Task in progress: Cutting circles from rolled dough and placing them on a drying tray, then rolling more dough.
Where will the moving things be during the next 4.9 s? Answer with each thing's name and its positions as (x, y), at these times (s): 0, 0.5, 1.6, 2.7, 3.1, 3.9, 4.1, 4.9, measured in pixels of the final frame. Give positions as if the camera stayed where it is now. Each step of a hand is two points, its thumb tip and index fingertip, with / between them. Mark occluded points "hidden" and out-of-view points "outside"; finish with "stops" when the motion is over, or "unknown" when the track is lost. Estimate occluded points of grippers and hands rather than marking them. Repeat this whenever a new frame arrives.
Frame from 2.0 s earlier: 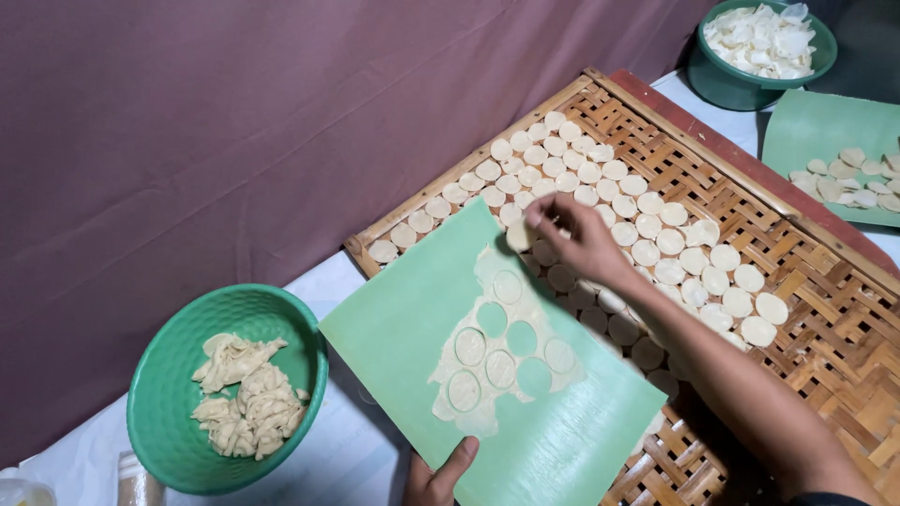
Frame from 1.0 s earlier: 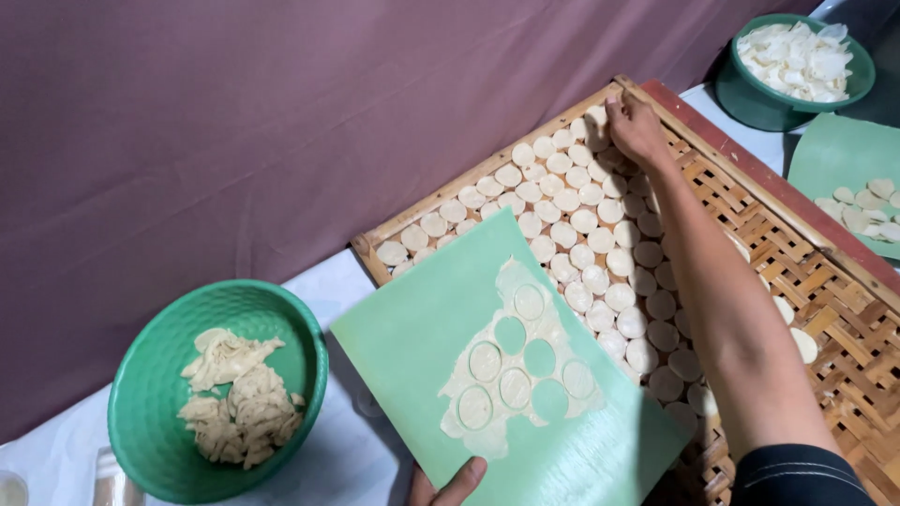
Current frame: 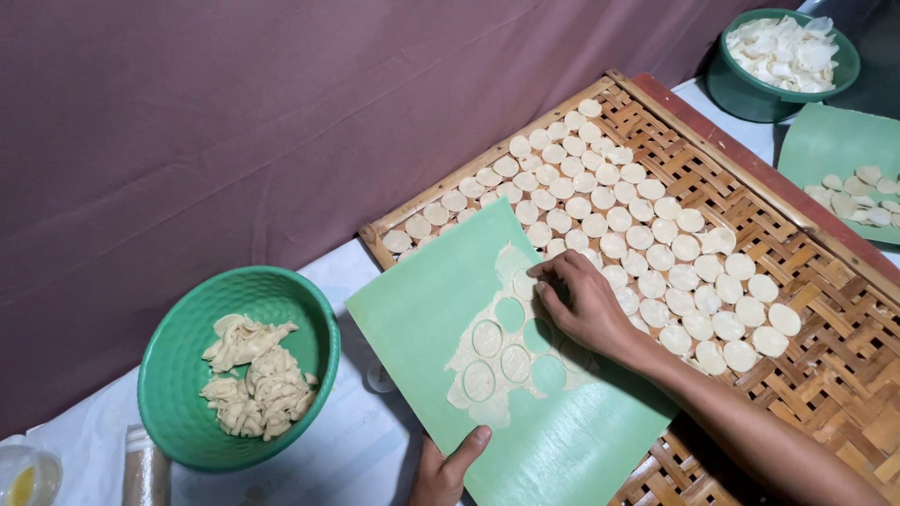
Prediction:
rolled piece of dough: (506, 340) (506, 338) (515, 345) (490, 335) (489, 340) (512, 340) (510, 341) (507, 322)
dough circle: (526, 282) (536, 275) (605, 129) (601, 123) stops
dough circle: (487, 339) (489, 337) (487, 345) (476, 335) (480, 335) (616, 135) (613, 140) (623, 133)
dough circle: hidden hidden (577, 364) hidden hidden (571, 354) (568, 357) (574, 344)
right hand: (541, 287)/(536, 276) (536, 284)/(544, 262) (607, 128)/(610, 127) (493, 340)/(485, 324) (486, 338)/(490, 323) (620, 135)/(623, 130) (624, 137)/(627, 135) (493, 374)/(479, 353)

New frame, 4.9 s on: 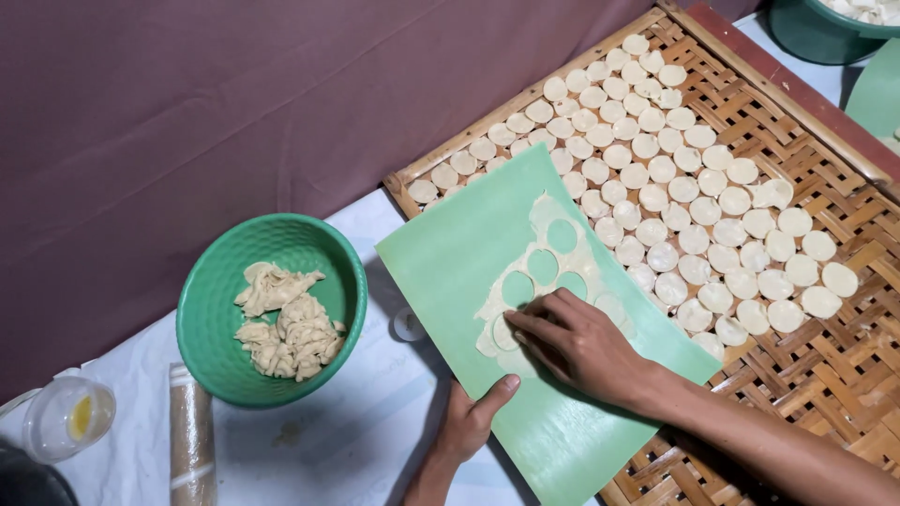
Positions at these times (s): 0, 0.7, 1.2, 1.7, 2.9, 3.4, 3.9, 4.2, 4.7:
green plastic sheet: (541, 320) (543, 318) (545, 310) (547, 316) (547, 304) stops
dough circle: (506, 332) (514, 335) (680, 116) (692, 101) (693, 85) stops
dough circle: hidden hidden (550, 312) (550, 319) (552, 304) (591, 249) (713, 105) (707, 109) (706, 99)
right hand: (521, 337)/(507, 315) (520, 334)/(521, 328) (684, 112)/(685, 106) (701, 85)/(704, 88) (553, 320)/(560, 299) (602, 239)/(596, 235) (721, 103)/(722, 98) (712, 109)/(726, 94) (624, 295)/(612, 284)

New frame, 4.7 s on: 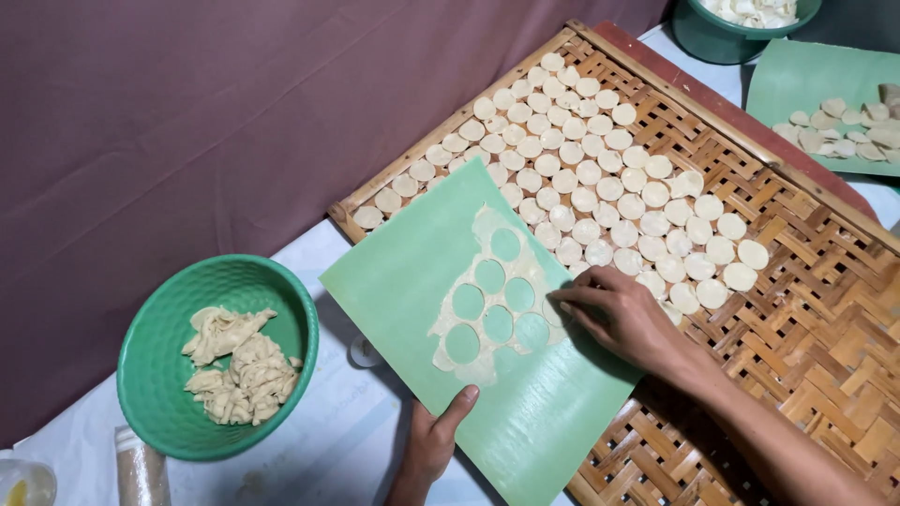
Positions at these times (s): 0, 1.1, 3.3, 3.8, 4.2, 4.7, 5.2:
green plastic sheet: (492, 326) (492, 319) (364, 483) outside outside (355, 489) (360, 488)
rolled piece of dough: (495, 299) (494, 296) (360, 442) (329, 465) (329, 465) (333, 469) (326, 491)
small translucent round cutter: (364, 351) (364, 351) (350, 361) (285, 469) (394, 392) (346, 410) (283, 469)
dough circle: (555, 308) (567, 283) hidden hidden hidden hidden hidden
left hand: (472, 396)/(467, 361) (472, 392)/(470, 362) outside outside outside outside outside
right hand: (567, 307)/(555, 297) (577, 278)/(569, 271) (373, 359)/(370, 320) (331, 455)/(319, 409) (399, 392)/(421, 347) (350, 399)/(376, 366) (309, 464)/(325, 421)

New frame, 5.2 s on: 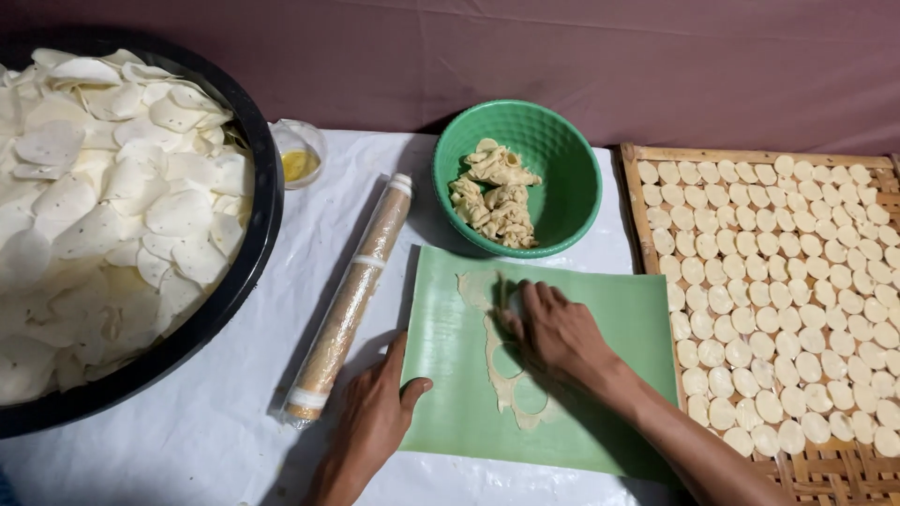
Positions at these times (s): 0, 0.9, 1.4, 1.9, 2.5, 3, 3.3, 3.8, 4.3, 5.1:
rolled piece of dough: (501, 344) (508, 365) (512, 351) (504, 360) (496, 351) (501, 330) (505, 336) (493, 323) (518, 335) (533, 326)
small translucent round cutter: (515, 301) (489, 276) (554, 317) (564, 363) (525, 386) (504, 356) (601, 266) (600, 236) stops
left hand: (423, 388)/(404, 336) (430, 386)/(406, 341) (428, 385)/(407, 332) (428, 383)/(409, 330) (431, 384)/(410, 333) (433, 384)/(413, 331) (434, 385)/(415, 331) (433, 383)/(411, 333) (395, 356)/(359, 314) (359, 384)/(322, 340)
right hand: (513, 315)/(534, 296) (471, 292)/(493, 275) (543, 327)/(561, 313) (558, 368)/(581, 350) (523, 392)/(548, 372) (495, 371)/(526, 350) (586, 264)/(615, 260) (489, 335)/(485, 318) (521, 351)/(527, 308) (533, 351)/(534, 297)

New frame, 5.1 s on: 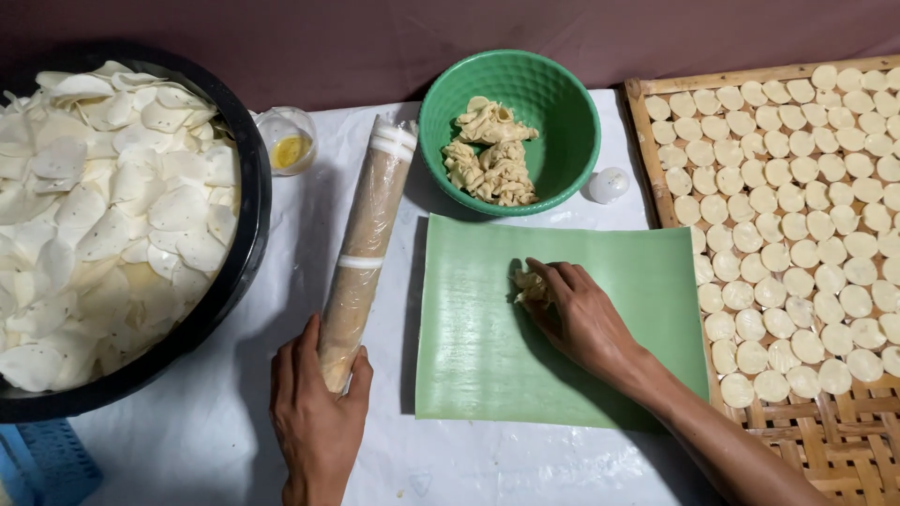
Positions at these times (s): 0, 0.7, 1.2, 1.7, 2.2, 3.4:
rolled piece of dough: (530, 287) (537, 288) (536, 292) (536, 292) (524, 265) (532, 283)
plastic-wrapped rolling pin: (361, 261) (503, 242) (524, 255) (515, 277) (503, 301) (503, 335)
left hand: (359, 358)/(317, 319) (435, 318)/(429, 261) (446, 311)/(458, 265) (481, 290)/(470, 248) (487, 281)/(462, 237) (487, 312)/(463, 269)
right hand: (535, 312)/(531, 257) (537, 300)/(535, 280) (550, 325)/(544, 283) (577, 236)/(589, 245) (569, 268)/(581, 223) (566, 309)/(586, 260)

